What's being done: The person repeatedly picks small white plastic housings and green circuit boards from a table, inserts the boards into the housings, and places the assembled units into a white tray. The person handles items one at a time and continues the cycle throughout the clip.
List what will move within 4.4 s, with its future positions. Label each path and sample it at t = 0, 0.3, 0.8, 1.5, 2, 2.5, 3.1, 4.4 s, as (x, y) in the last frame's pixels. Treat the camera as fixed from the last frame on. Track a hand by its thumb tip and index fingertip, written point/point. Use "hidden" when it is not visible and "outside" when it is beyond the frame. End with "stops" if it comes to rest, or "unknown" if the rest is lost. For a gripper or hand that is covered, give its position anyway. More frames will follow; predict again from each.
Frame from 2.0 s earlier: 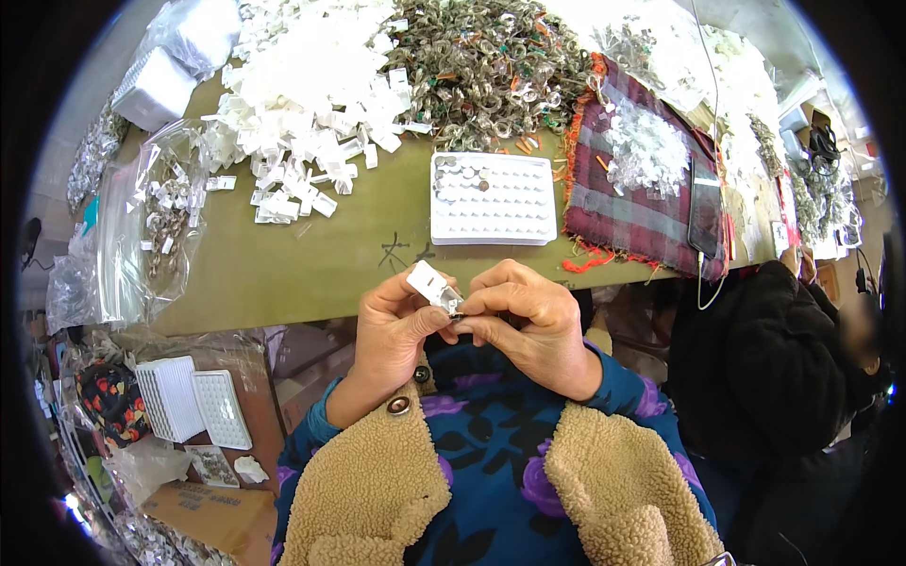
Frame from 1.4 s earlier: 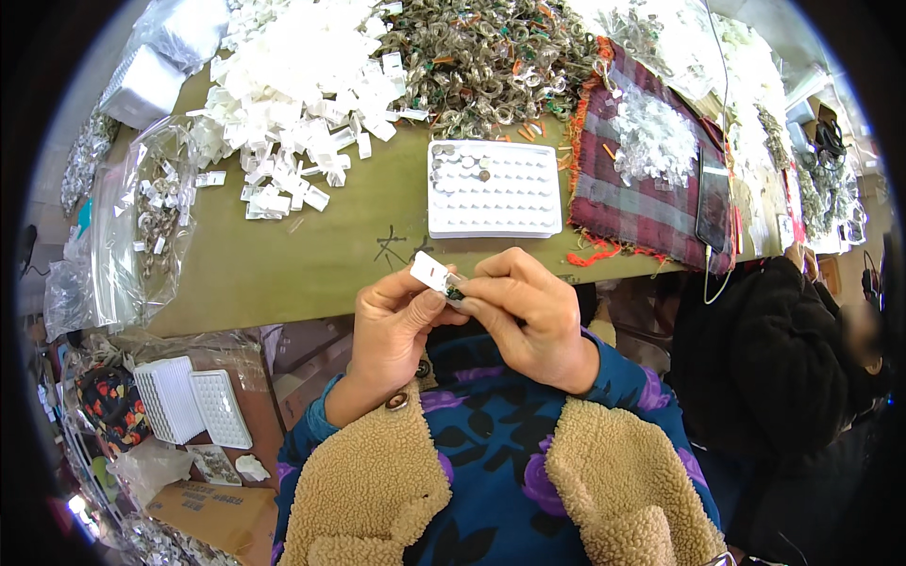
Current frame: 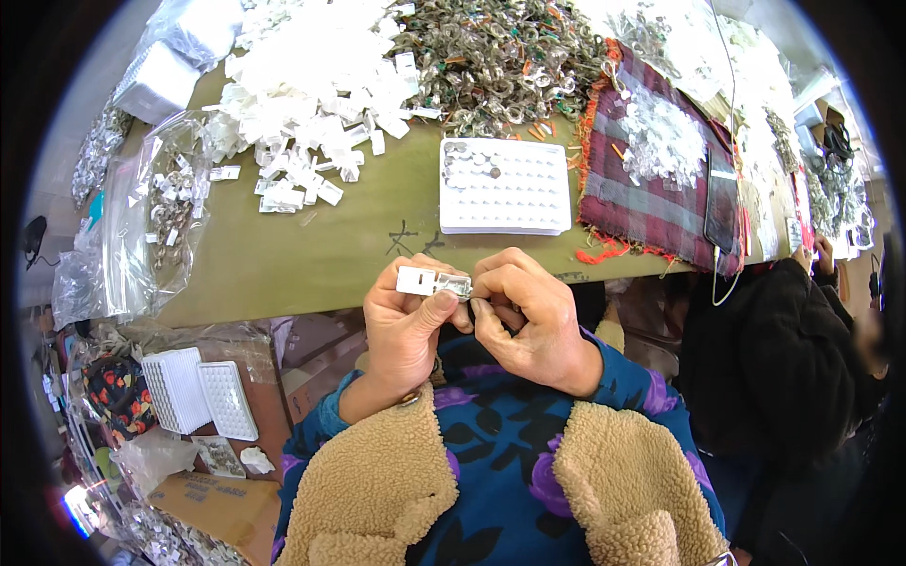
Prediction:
white plastic housing: (432, 283) (431, 288) (445, 274) (441, 250) (427, 235) (451, 253) (425, 249) (428, 256)
silver button battery: (494, 171) (494, 171) (494, 171) (496, 169) (480, 160) (446, 265) hidden hidden
silver button battery: hidden hidden hidden (460, 185) (460, 185) (460, 185) (460, 185) (429, 274)
left hand: (450, 293)/(443, 283) (453, 299)/(439, 288) (439, 288)/(455, 274) (439, 268)/(447, 245) (423, 249)/(437, 229) (442, 276)/(457, 257) (425, 258)/(439, 249) (435, 276)/(449, 266)
right hand: (478, 302)/(481, 296) (476, 297)/(482, 291) (484, 298)/(488, 285) (510, 199)/(496, 176) (519, 186)/(498, 160) (481, 279)/(455, 261) (476, 239)/(466, 196) (463, 299)/(436, 276)

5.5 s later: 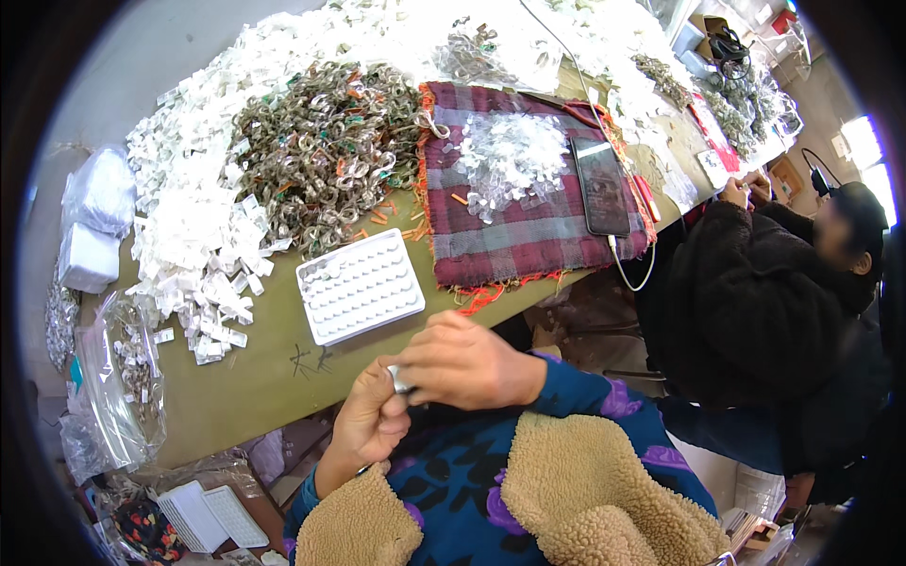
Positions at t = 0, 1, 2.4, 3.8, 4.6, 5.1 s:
white plastic housing: (399, 379) (422, 376) (352, 382) hidden (332, 394) (358, 413)
coiled wire with green circuit board: hidden hidden hidden (350, 397) (346, 365) (315, 391)
coiled wire with green circuit board: hidden hidden hidden hidden (377, 402) (425, 415)
left hand: (373, 364)/(398, 364) (410, 369)/(423, 358) (343, 380)/(355, 361) (315, 384)/(332, 378) (359, 379)/(360, 361) (393, 406)/(390, 390)
right hand: (422, 388)/(415, 374) (483, 238)/(482, 231) (362, 381)/(351, 376) (374, 411)/(363, 415) (377, 372)/(367, 365) (398, 391)/(399, 392)

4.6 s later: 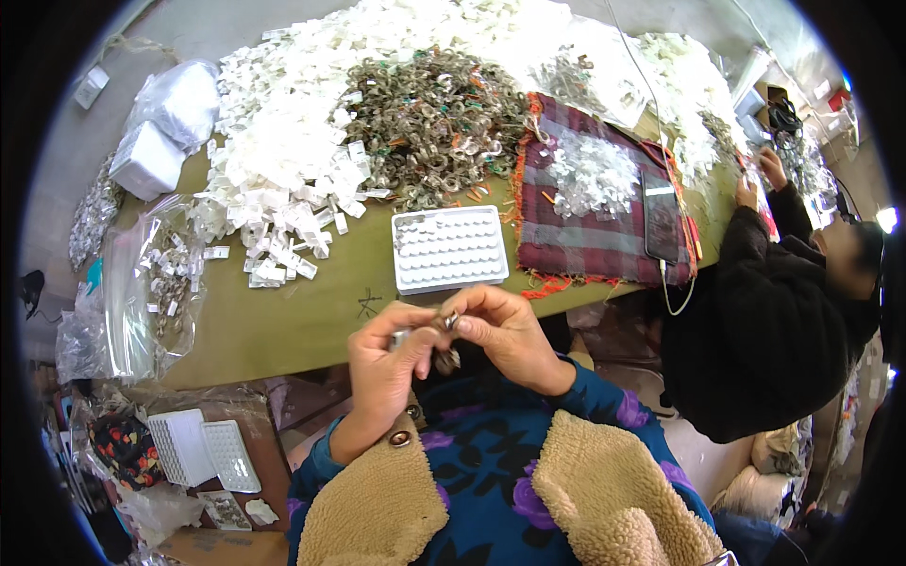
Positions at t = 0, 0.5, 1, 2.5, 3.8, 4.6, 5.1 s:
white plastic housing: (401, 338) (419, 364) hidden hidden hidden hidden hidden
white plastic housing: hidden hidden hidden (394, 335) (411, 322) (408, 342) (410, 356)
coiled wire with green circuit board: (423, 314) (380, 334) (266, 305) hidden hidden hidden hidden
coiled wire with green circuit board: (447, 354) (485, 377) (480, 346) (422, 312) (424, 329) (465, 346) (476, 350)
left hand: (434, 329)/(436, 314) (457, 363)/(459, 347) (330, 285)/(315, 278) (409, 340)/(398, 312) (410, 335)/(419, 318) (427, 349)/(415, 332) (431, 360)/(418, 344)
right hand: (456, 324)/(446, 317) (466, 349)/(463, 352) (479, 336)/(477, 334) (428, 313)/(426, 314) (428, 338)/(432, 326) (455, 351)/(452, 341) (442, 355)/(449, 346)

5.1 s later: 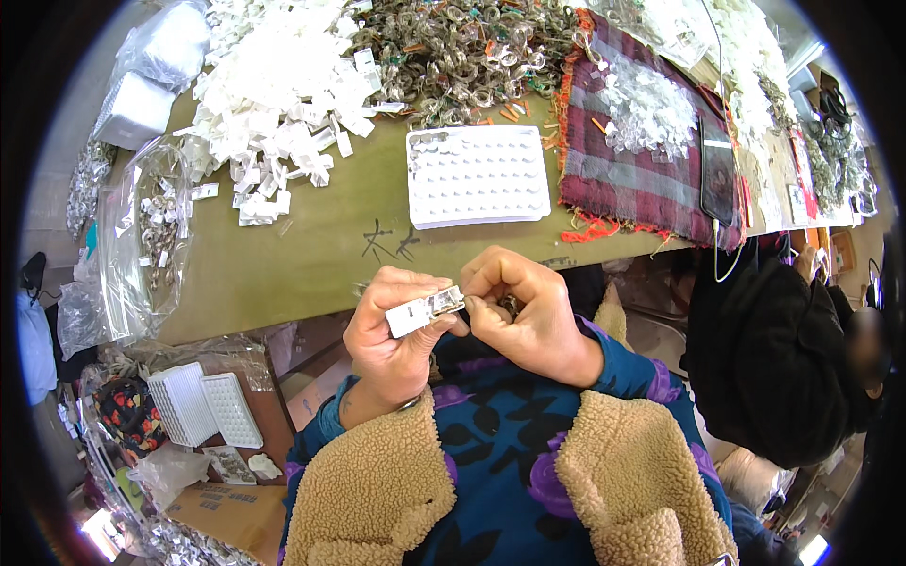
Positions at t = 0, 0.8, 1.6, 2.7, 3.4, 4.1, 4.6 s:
white plastic housing: hidden (398, 303) (374, 256) (389, 290) (362, 260) (395, 291) (379, 293)
white plastic housing: (423, 310) (432, 277) (397, 233) (413, 252) (384, 240) (416, 256) (395, 258)
coiled wire with green circuit board: (505, 303) (468, 306) (436, 259) hidden (420, 264) hidden hidden
left hand: (449, 316)/(434, 295) (419, 294)/(434, 274) (378, 245)/(408, 228) (410, 274)/(422, 265) (380, 252)/(397, 238) (407, 278)/(425, 266) (399, 276)/(416, 264)
right hand: (464, 307)/(472, 297) (468, 248)/(470, 238) (494, 148)/(476, 133) (431, 275)/(413, 260) (446, 191)/(425, 169) (432, 275)/(428, 268) (435, 297)/(404, 266)

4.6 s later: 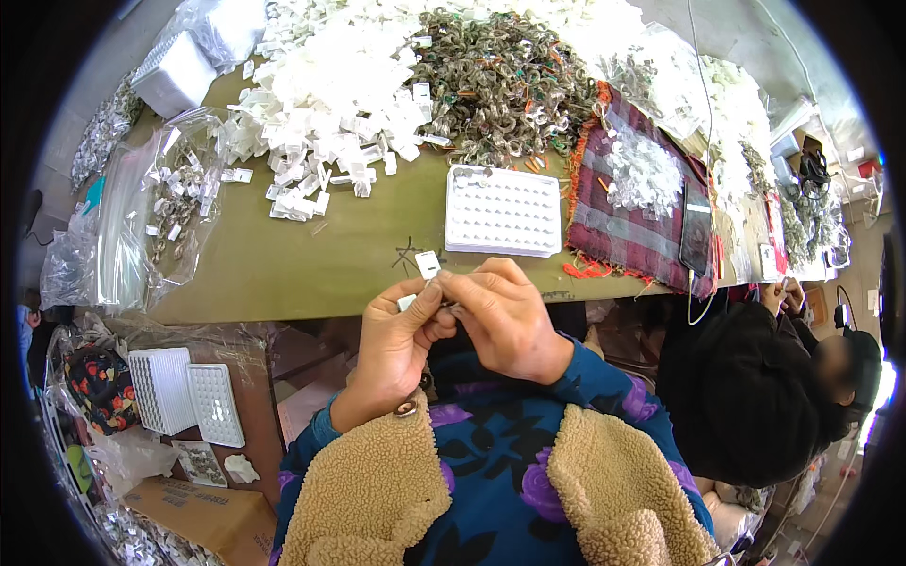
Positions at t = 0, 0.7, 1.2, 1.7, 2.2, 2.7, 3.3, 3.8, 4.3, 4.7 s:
white plastic housing: (406, 301) (442, 311) (462, 304) (476, 303) (490, 300) (462, 308) (444, 312) (447, 307) (421, 304) hidden
white plastic housing: (430, 270) (468, 310) (495, 306) (507, 309) (514, 310) (491, 309) (478, 308) (482, 303) (454, 295) (356, 293)
coiled wire with green circuit board: hidden hidden (513, 319) (523, 323) (532, 327) hidden hidden hidden hidden hidden
left hand: (429, 288)/(442, 280) (453, 305)/(469, 302) (468, 294)/(487, 297) (485, 294)/(504, 294) (504, 292)/(519, 293) (478, 299)/(499, 287) (460, 303)/(482, 285) (464, 299)/(486, 278) (442, 290)/(459, 274) (342, 272)/(353, 258)
right hand: (462, 309)/(447, 274) (478, 337)/(483, 307) (504, 330)/(506, 303) (541, 313)/(548, 294) (608, 239)/(600, 228) (612, 223)/(614, 221) (497, 299)/(504, 294) (496, 292)/(506, 284) (468, 290)/(469, 284) (369, 172)/(378, 162)

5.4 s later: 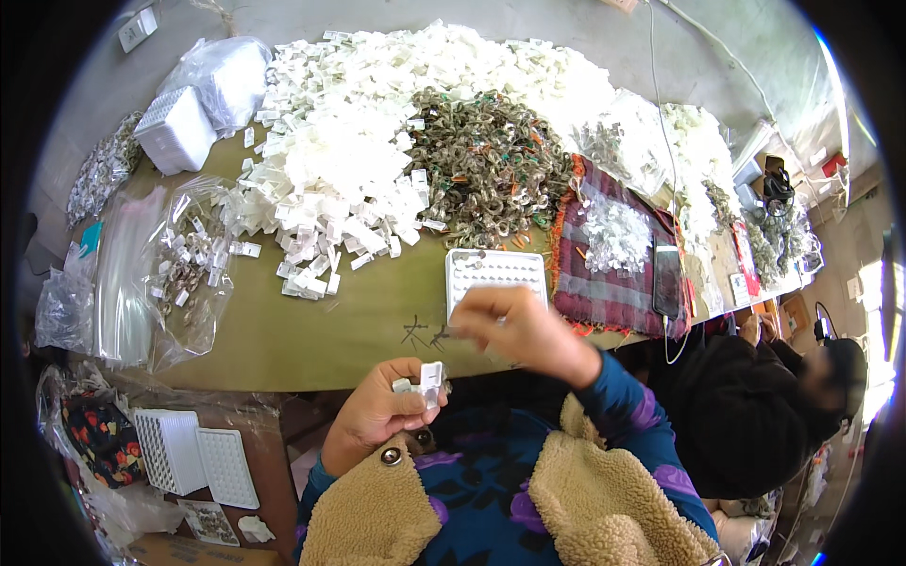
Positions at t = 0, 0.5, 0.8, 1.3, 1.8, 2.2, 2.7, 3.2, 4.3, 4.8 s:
white plastic housing: (402, 385) (402, 363) (392, 355) (386, 355) (380, 355) (375, 355) (416, 407) (452, 403) (414, 386) hidden
white plastic housing: (430, 382) (422, 351) (410, 338) (395, 331) (391, 326) (387, 333) (445, 394) (479, 393) (435, 370) (438, 391)
coiled wire with green circuit board: (446, 386) (441, 353) (433, 341) hidden hidden hidden hidden hidden hidden hidden
coiled wire with green circuit board: hidden (432, 211) (442, 167) (445, 138) (442, 133) (414, 302) (423, 353) (478, 360) (433, 347) (430, 356)
left hand: (422, 396)/(434, 384) (419, 360)/(429, 351) (405, 347)/(420, 336) (387, 336)/(405, 327) (384, 329)/(401, 320) (384, 347)/(400, 327) (455, 398)/(445, 379) (491, 408)/(485, 392) (453, 383)/(443, 360) (463, 395)/(446, 381)
right hand: (459, 322)/(459, 319) (446, 221)/(447, 221) (450, 154)/(455, 154) (454, 138)/(464, 143) (447, 132)/(455, 134) (441, 284)/(441, 289) (477, 363)/(479, 359) (486, 358)/(483, 352) (475, 394)/(462, 372) (477, 392)/(480, 384)

